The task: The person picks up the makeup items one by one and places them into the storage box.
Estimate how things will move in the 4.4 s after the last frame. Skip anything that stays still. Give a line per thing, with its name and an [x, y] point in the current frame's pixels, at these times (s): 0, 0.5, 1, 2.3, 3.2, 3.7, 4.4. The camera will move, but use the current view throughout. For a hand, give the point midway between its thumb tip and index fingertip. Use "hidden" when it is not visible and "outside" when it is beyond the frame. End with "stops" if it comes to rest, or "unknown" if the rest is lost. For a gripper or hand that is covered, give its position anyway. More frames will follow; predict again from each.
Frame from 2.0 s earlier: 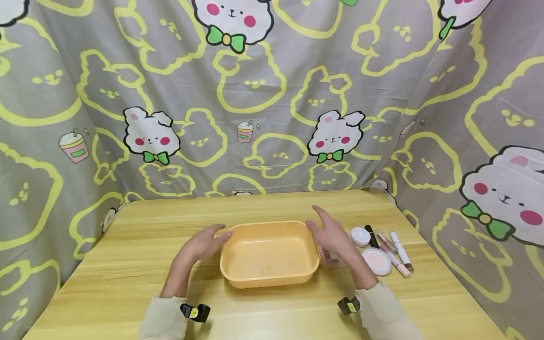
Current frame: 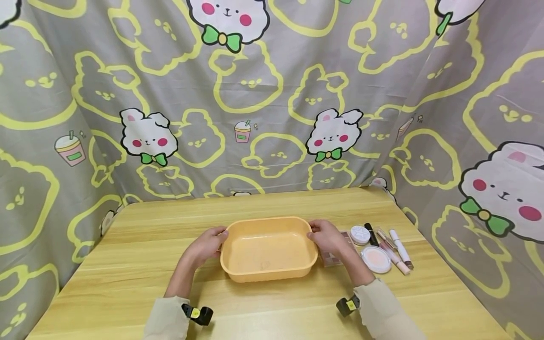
right hand: [307, 231] [307, 232] [308, 231] [329, 223] [337, 236] [335, 249] [330, 249]

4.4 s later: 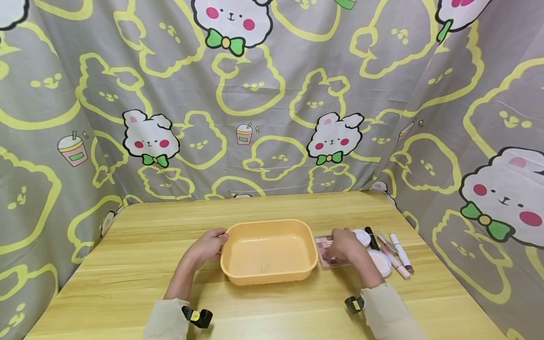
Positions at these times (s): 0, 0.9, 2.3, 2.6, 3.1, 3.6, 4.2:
pink eyeshadow palette: [337, 250] [336, 250] [336, 251] [334, 246] [334, 244] [334, 242] [335, 238]
right hand: [331, 252] [334, 252] [334, 249] [337, 243] [344, 231] [345, 225] [344, 220]

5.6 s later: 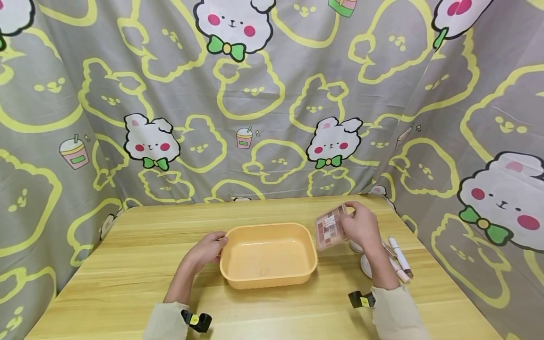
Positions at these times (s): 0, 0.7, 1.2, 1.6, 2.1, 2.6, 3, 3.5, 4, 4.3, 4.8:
pink eyeshadow palette: [332, 228] [320, 224] [301, 231] [285, 240] [272, 248] [266, 251] [262, 252] [257, 255] [252, 257] stops
right hand: [346, 208] [333, 207] [313, 212] [296, 220] [281, 228] [275, 233] [271, 236] [268, 241] [266, 247] [267, 249] [267, 252]

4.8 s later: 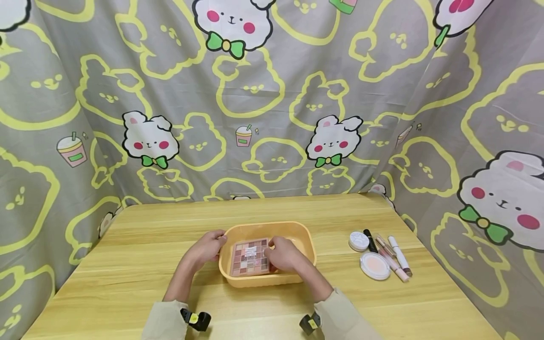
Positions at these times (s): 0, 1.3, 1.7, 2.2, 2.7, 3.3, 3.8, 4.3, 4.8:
right hand: [267, 250] [266, 249] [274, 235] [291, 221] [300, 218] [320, 217] [342, 222] [352, 228] [360, 235]

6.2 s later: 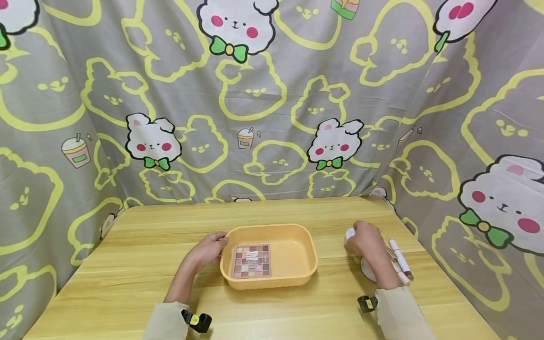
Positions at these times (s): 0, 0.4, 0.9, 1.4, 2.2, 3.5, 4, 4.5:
small round white powder jar: [354, 237] [352, 236] [346, 231] [329, 227] [301, 229] [287, 255] stops
right hand: [357, 238] [354, 238] [346, 231] [329, 227] [297, 231] [284, 257] [286, 257] [287, 263]

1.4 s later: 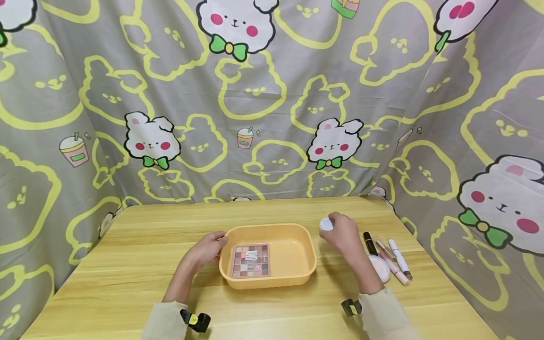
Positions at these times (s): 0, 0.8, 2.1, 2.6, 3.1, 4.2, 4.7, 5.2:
small round white powder jar: [329, 227] [300, 229] [287, 255] [287, 255] [287, 256] [278, 247] stops
right hand: [328, 227] [297, 231] [284, 257] [285, 257] [287, 262] [279, 251] [278, 250] [286, 236]

